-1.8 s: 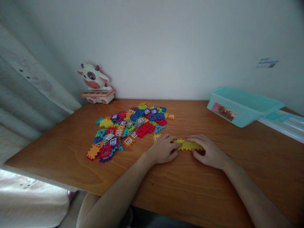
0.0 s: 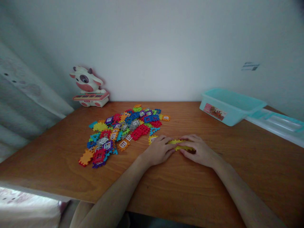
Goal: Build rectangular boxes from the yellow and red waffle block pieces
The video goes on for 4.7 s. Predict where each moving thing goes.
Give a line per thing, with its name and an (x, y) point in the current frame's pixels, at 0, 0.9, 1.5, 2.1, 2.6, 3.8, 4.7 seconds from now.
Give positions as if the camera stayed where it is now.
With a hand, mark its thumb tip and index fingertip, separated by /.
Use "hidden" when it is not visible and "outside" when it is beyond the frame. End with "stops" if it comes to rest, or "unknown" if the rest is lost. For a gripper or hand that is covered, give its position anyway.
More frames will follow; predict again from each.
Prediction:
long yellow waffle panel: (184, 148) (189, 158) (188, 160) (188, 160) (186, 157) (174, 150) (172, 146)
yellow square waffle piece: (175, 142) (180, 140) (180, 141) (182, 145) (182, 140) (182, 146) (182, 144)
yellow piece with white window: (152, 139) (156, 141) (161, 134) (179, 135) (188, 130) (200, 137) (200, 137)
left hand: (174, 150)/(177, 147) (162, 142)/(158, 133) (162, 133)/(163, 132) (178, 145)/(173, 141) (191, 174)/(189, 162) (178, 159)/(176, 149) (174, 152)/(177, 141)
right hand: (182, 149)/(177, 145) (183, 148)/(182, 144) (183, 146)/(182, 143) (182, 137)/(179, 137) (190, 131)/(188, 129) (184, 151)/(181, 139) (179, 143)/(178, 145)

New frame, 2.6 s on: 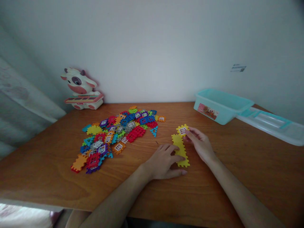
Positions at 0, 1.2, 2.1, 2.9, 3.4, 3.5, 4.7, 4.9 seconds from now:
long yellow waffle panel: (182, 156) (170, 151) (168, 147) (164, 150) (166, 150) (167, 150) (177, 155) (177, 155)
yellow square waffle piece: (177, 140) (178, 146) (177, 144) (187, 134) (187, 132) (187, 133) (181, 140) (181, 140)
yellow piece with white window: (183, 130) (194, 137) stops
left hand: (187, 174)/(185, 162) (174, 159)/(172, 150) (170, 152)/(172, 141) (170, 156)/(171, 146) (170, 156)/(172, 149) (171, 156)/(173, 149) (181, 171)/(176, 156) (181, 171)/(177, 156)
right hand: (185, 131)/(183, 129) (180, 151)/(176, 139) (174, 143)/(174, 145) (186, 135)/(186, 134) (185, 134)/(189, 126) (185, 134)/(186, 130) (182, 140)/(182, 143) (182, 140)/(182, 142)

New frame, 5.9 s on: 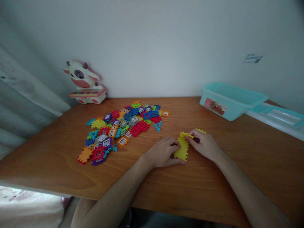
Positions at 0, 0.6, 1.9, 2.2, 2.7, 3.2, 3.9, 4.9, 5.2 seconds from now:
long yellow waffle panel: (181, 150) (181, 149) (181, 134) (180, 134) (180, 135) (180, 135) (178, 133) (179, 138) (179, 138)
yellow square waffle piece: (186, 136) (186, 136) (180, 141) (181, 143) (181, 144) (181, 144) (179, 142) (181, 143) (181, 144)
yellow piece with white window: (201, 131) (201, 131) (201, 131) (201, 131) (201, 133) (202, 135) (195, 127) (181, 134) (182, 135)
left hand: (186, 165)/(181, 151) (186, 164)/(182, 152) (176, 151)/(177, 139) (176, 147)/(177, 144) (177, 148)/(176, 143) (179, 147)/(178, 145) (177, 143)/(178, 142) (178, 143)/(177, 146) (178, 142)/(175, 147)
right hand: (188, 136)/(188, 139) (186, 136)/(185, 137) (181, 145)/(183, 147) (181, 146)/(186, 148) (199, 128)/(198, 128) (194, 136)/(199, 132) (191, 129)/(190, 127) (183, 134)/(176, 134) (182, 138)/(177, 136)

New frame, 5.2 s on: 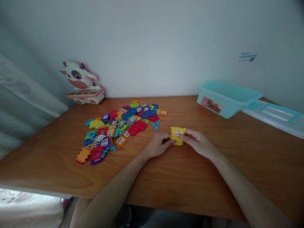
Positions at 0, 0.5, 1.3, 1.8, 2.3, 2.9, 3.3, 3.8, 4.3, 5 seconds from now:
long yellow waffle panel: (176, 136) (175, 137) (175, 132) (173, 131) (173, 132) (174, 131) (174, 131) (176, 130) (176, 130) (182, 132)
yellow square waffle piece: (178, 142) (178, 141) (178, 141) (178, 141) (178, 141) (178, 142) (178, 142) (178, 142) (178, 141) (173, 137)
yellow piece with white window: (178, 133) (177, 132) (188, 128) (180, 132) (180, 132) (178, 134) (178, 134) (178, 136) (178, 136) (174, 130)
left hand: (175, 140)/(173, 145) (175, 141)/(174, 144) (175, 141)/(174, 144) (175, 141)/(173, 145) (175, 141)/(174, 144) (176, 142)/(173, 146) (177, 141)/(175, 142) (175, 140)/(174, 141) (175, 141)/(175, 138) (168, 136)/(169, 130)
right hand: (179, 135)/(174, 134) (181, 133)/(176, 135) (186, 129)/(193, 131) (180, 132)/(177, 133) (180, 133)/(176, 133) (178, 136)/(175, 135) (178, 137)/(175, 136) (178, 141)/(175, 138) (178, 141)/(175, 137) (177, 142)/(177, 143)

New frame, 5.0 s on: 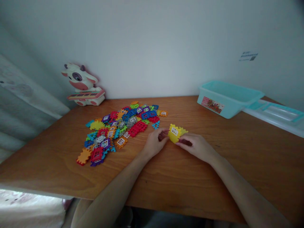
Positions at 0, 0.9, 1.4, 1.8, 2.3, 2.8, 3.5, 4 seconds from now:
long yellow waffle panel: (182, 132) (172, 128) (172, 128) (176, 125) (178, 127) stops
yellow square waffle piece: (173, 137) (172, 138) (171, 138) (171, 134) (167, 134) stops
yellow piece with white window: (174, 131) (173, 133) (171, 134) (170, 130) (165, 130) stops
left hand: (168, 137)/(169, 131) (171, 139)/(171, 137) (170, 142)/(171, 136) (170, 142)/(170, 135) (151, 129)/(147, 123) (148, 128)/(145, 125) (148, 126)/(145, 123) (145, 126)/(145, 127)
right hand: (177, 143)/(177, 144) (181, 140)/(178, 137) (179, 141)/(177, 138) (182, 136)/(183, 136) (181, 137)/(184, 130) (183, 136)/(186, 126) (185, 133)/(188, 121) (184, 133)/(189, 121)

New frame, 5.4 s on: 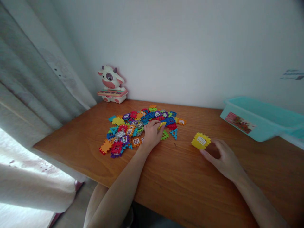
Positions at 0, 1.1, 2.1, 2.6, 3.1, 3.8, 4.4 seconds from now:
yellow square waffle piece: (162, 125) (172, 129) (198, 154) (210, 142) (207, 144) (210, 143) (209, 143)
left hand: (163, 126)/(163, 126) (174, 126)/(167, 129) (198, 156)/(192, 154) (189, 146)/(180, 135) (191, 152)/(185, 136) (177, 144)/(172, 138) (144, 126)/(140, 121)
right hand: (202, 149)/(206, 141) (210, 145)/(208, 143) (198, 155)/(199, 159) (209, 143)/(209, 143) (205, 146)/(206, 146) (208, 145)/(212, 145) (208, 146)/(211, 145)

